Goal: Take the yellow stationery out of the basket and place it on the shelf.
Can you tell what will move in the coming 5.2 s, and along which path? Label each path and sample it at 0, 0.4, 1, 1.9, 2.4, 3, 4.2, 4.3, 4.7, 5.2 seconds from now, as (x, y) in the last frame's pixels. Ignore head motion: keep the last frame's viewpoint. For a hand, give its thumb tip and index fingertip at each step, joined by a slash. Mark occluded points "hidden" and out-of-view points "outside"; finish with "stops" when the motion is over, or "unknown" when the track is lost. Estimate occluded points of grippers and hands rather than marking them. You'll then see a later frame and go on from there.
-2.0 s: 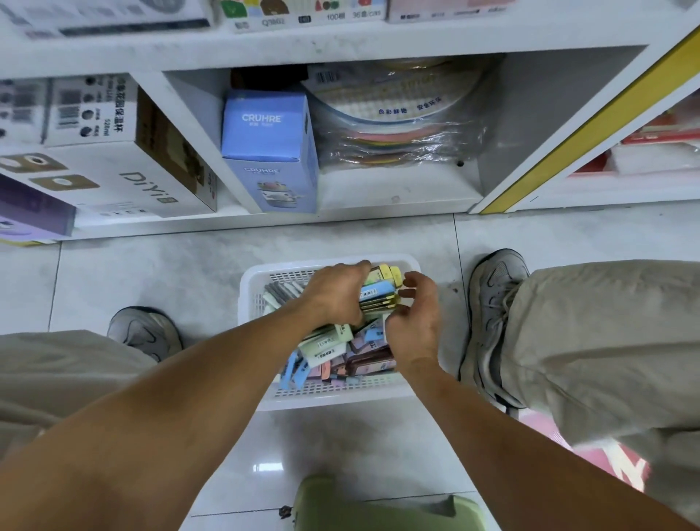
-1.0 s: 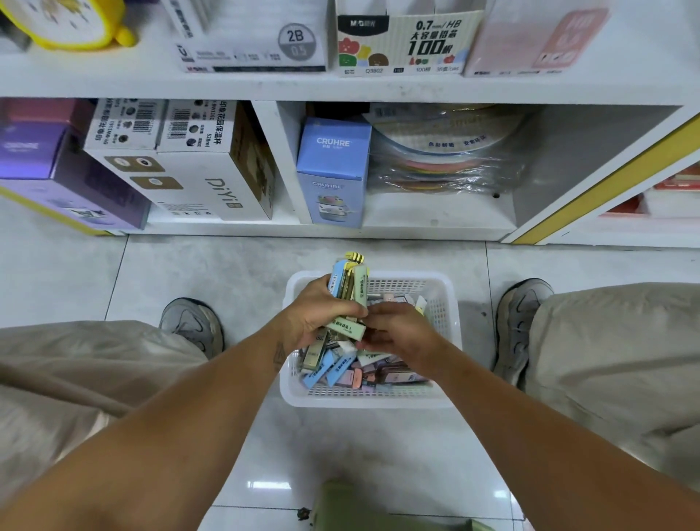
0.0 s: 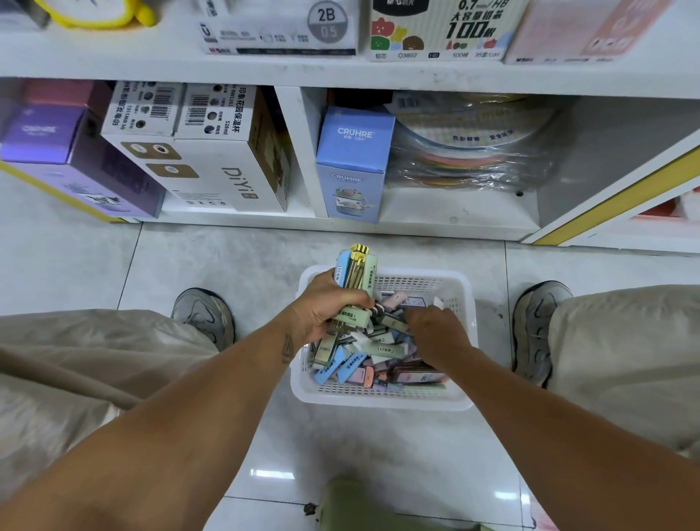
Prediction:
bunch of mostly yellow pencil lead cases: (355, 276) (363, 238) outside outside outside outside outside outside outside outside
yellow pencil lead case: hidden (407, 306) outside outside hidden hidden outside stops
pale green pencil lead case: (352, 316) (355, 286) outside outside outside outside outside outside outside outside
white pencil lead case: hidden hidden (327, 95) outside outside hidden outside outside outside outside
pale green pencil lead case: (369, 275) (381, 235) outside outside outside outside hidden hidden hidden hidden
blue pencil lead case: (342, 268) (348, 226) outside outside outside outside outside outside outside outside
left hand: (372, 307)/(370, 290) (382, 277)/(379, 250) outside outside outside outside outside outside outside outside
right hand: (422, 330)/(411, 317) (423, 313)/(412, 296) outside outside outside outside outside outside outside outside

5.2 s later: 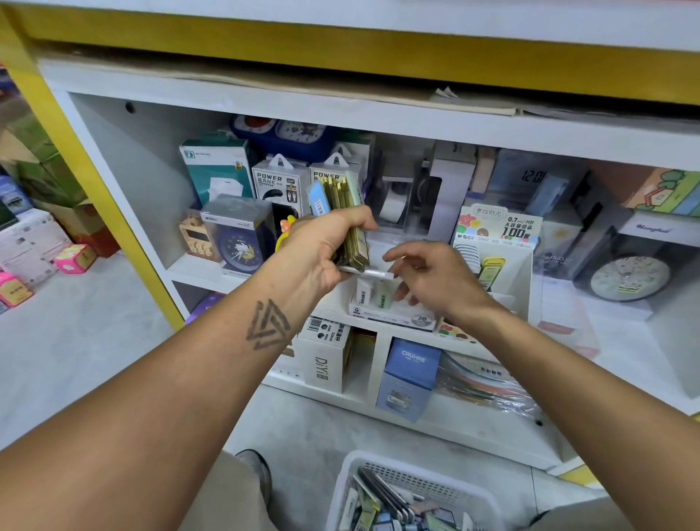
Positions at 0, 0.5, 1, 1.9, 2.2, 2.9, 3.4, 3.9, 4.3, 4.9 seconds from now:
bunch of mostly yellow pencil lead cases: (345, 217) (351, 210) (346, 222) (325, 226) (345, 234) (379, 248) (342, 235) (343, 240) (347, 247) (369, 250)
white pencil lead case: (370, 274) (403, 269) (401, 284) (368, 273) (368, 274) (368, 278) stops
pale green pencil lead case: hidden hidden hidden (335, 200) (361, 208) (436, 237) (399, 263) (406, 269) (395, 276) (393, 275)
blue pencil lead case: (318, 199) (327, 195) (321, 203) (298, 206) (323, 209) (363, 217) (317, 209) (320, 212) (325, 218) (348, 221)
left hand: (377, 233)/(362, 220) (385, 225)/(364, 215) (376, 234)/(359, 221) (352, 241)/(336, 224) (376, 253)/(371, 238) (402, 264)/(393, 250) (363, 252)/(357, 237) (365, 257)/(357, 241) (368, 267)/(362, 251) (388, 272)/(383, 259)
right hand: (394, 260)/(384, 265) (424, 272)/(412, 257) (418, 266)/(405, 260) (386, 261)/(370, 260) (383, 228)/(368, 228) (430, 230)/(428, 227) (407, 258)/(404, 246) (418, 255)/(411, 248) (407, 266)/(394, 257) (404, 263)/(384, 262)

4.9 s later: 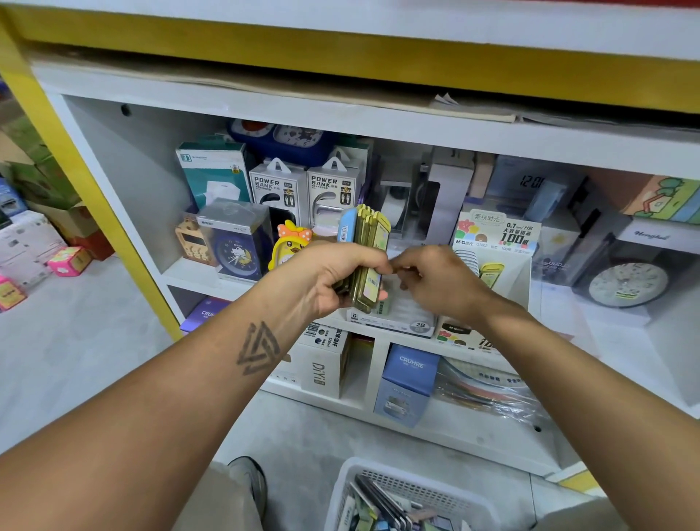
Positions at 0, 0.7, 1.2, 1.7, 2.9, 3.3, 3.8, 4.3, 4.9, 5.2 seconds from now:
bunch of mostly yellow pencil lead cases: (367, 256) (414, 280) (405, 281) (342, 251) (369, 245) (380, 249) (342, 251) (323, 242) (318, 246) (328, 246)
blue pencil lead case: (347, 227) (410, 242) (402, 239) (418, 262) (399, 305) stops
white pencil lead case: hidden hidden hidden hidden (401, 243) (416, 258) (401, 252) (399, 250) (366, 260) (366, 264)
left hand: (387, 279)/(382, 264) (431, 303)/(422, 275) (417, 303)/(407, 282) (364, 272)/(356, 258) (391, 263)/(396, 257) (402, 267)/(412, 259) (365, 267)/(364, 257) (351, 257)/(345, 245) (343, 258)/(338, 247) (352, 260)/(348, 251)
right hand: (403, 268)/(383, 268) (403, 248)/(407, 225) (408, 229)/(408, 218) (423, 244)/(424, 250) (407, 262)/(396, 258) (416, 245)/(406, 243) (418, 249)/(416, 241) (408, 249)/(408, 232) (382, 257)/(377, 254) (390, 257)/(370, 243)

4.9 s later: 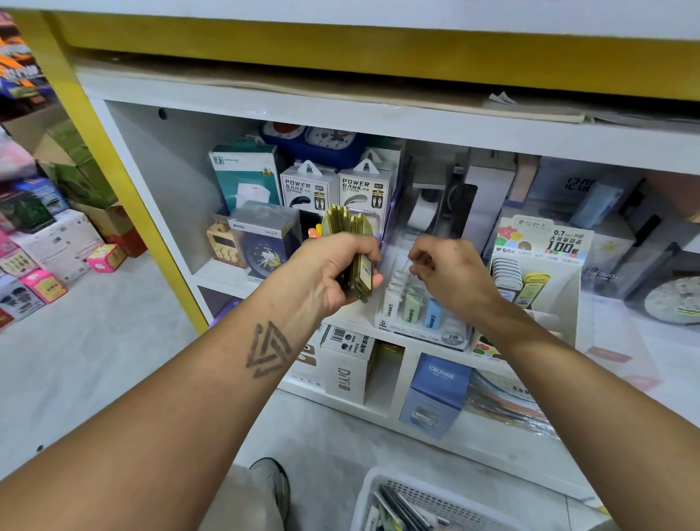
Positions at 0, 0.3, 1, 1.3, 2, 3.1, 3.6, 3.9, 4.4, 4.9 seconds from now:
bunch of mostly yellow pencil lead cases: (353, 252) (364, 252) (488, 255) (481, 254) (496, 267) (484, 260) (503, 260) (479, 257) (496, 265) (523, 279)
yellow pencil lead case: hidden hidden (550, 271) (562, 282) (541, 287) (545, 290) (547, 290) (549, 290) hidden hidden
yellow pencil lead case: hidden hidden (507, 272) (501, 274) (513, 287) (498, 284) (524, 299) (557, 276) (544, 285) hidden
yellow pencil lead case: hidden hidden hidden hidden hidden hidden hidden hidden (503, 254) (522, 267)
left hand: (378, 266)/(374, 254) (388, 268)/(385, 259) (525, 262)/(519, 266) (516, 264)/(511, 267) (528, 274)/(526, 282) (501, 290)/(504, 280) (530, 307)/(528, 289) (518, 279)/(502, 278) (530, 278)/(511, 277) (550, 302)/(540, 291)
right hand: (417, 263)/(411, 260) (425, 264)/(404, 248) (571, 237)/(571, 235) (579, 258)/(570, 252) (557, 267)/(540, 267) (568, 271)/(555, 272) (550, 259)/(549, 258) (587, 252)/(581, 245) (571, 266)/(558, 267) (551, 252)/(544, 245)

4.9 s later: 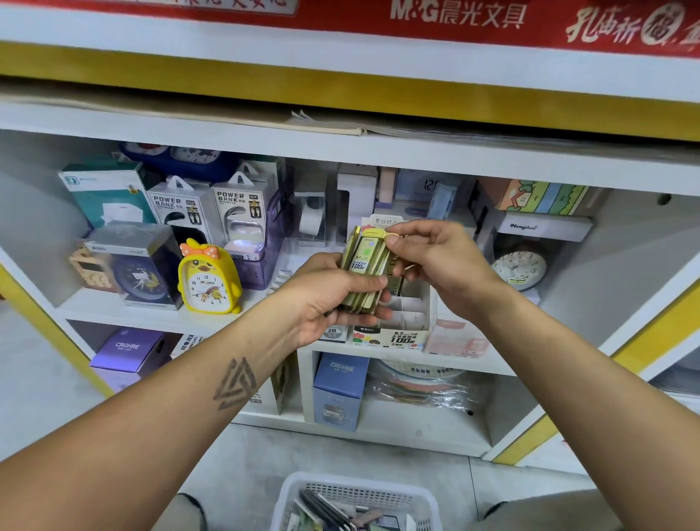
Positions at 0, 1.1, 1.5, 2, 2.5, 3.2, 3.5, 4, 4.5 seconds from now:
bunch of mostly yellow pencil lead cases: (366, 268) (344, 256) (342, 254) (334, 249) (349, 260) (338, 245) (349, 253) hidden hidden
yellow pencil lead case: (365, 258) (391, 288) hidden hidden hidden hidden hidden hidden hidden
yellow pencil lead case: hidden (366, 260) (391, 270) (394, 276) (391, 290) hidden hidden hidden hidden
yellow pencil lead case: hidden hidden (347, 246) (339, 241) (356, 256) (399, 280) (395, 284) hidden hidden
yellow pencil lead case: hidden hidden hidden hidden (341, 251) (338, 245) (349, 253) (383, 276) (397, 284)
left hand: (386, 285)/(383, 277) (363, 278)/(358, 267) (358, 278)/(354, 268) (353, 271)/(350, 268) (373, 285)/(364, 279) (375, 256)/(354, 272) (372, 281)/(362, 282) (405, 304)/(387, 292) (346, 308)/(376, 263)
right hand: (389, 243)/(386, 238) (409, 250)/(399, 253) (407, 235)/(405, 232) (397, 255)/(391, 245) (400, 251)/(391, 249) (407, 255)/(402, 248) (403, 259)/(397, 254) (392, 257)/(392, 253) (406, 263)/(404, 258)

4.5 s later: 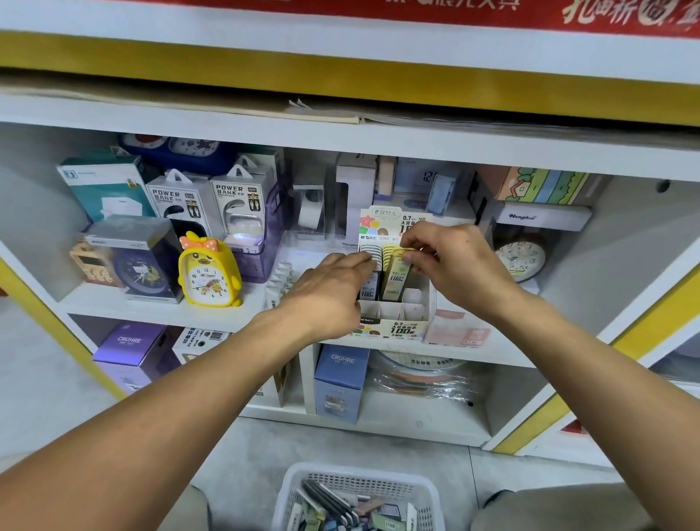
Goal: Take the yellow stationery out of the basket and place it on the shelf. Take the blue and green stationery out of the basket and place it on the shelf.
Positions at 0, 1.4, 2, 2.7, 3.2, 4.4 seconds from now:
bunch of green, blue and white pencil lead cases: hidden (339, 516) (349, 527) (354, 512) (364, 480) (317, 310)
pale green pencil lead case: hidden hidden hidden hidden (376, 477) (356, 277)
left hand: (346, 299)/(375, 254) outside/(321, 504) outside/(330, 505) outside/(342, 516) (372, 516)/(373, 491) (341, 305)/(350, 306)
right hand: (405, 253)/(403, 249) outside/(377, 508) outside/(362, 512) outside/(379, 528) outside/(388, 518) (354, 308)/(356, 277)

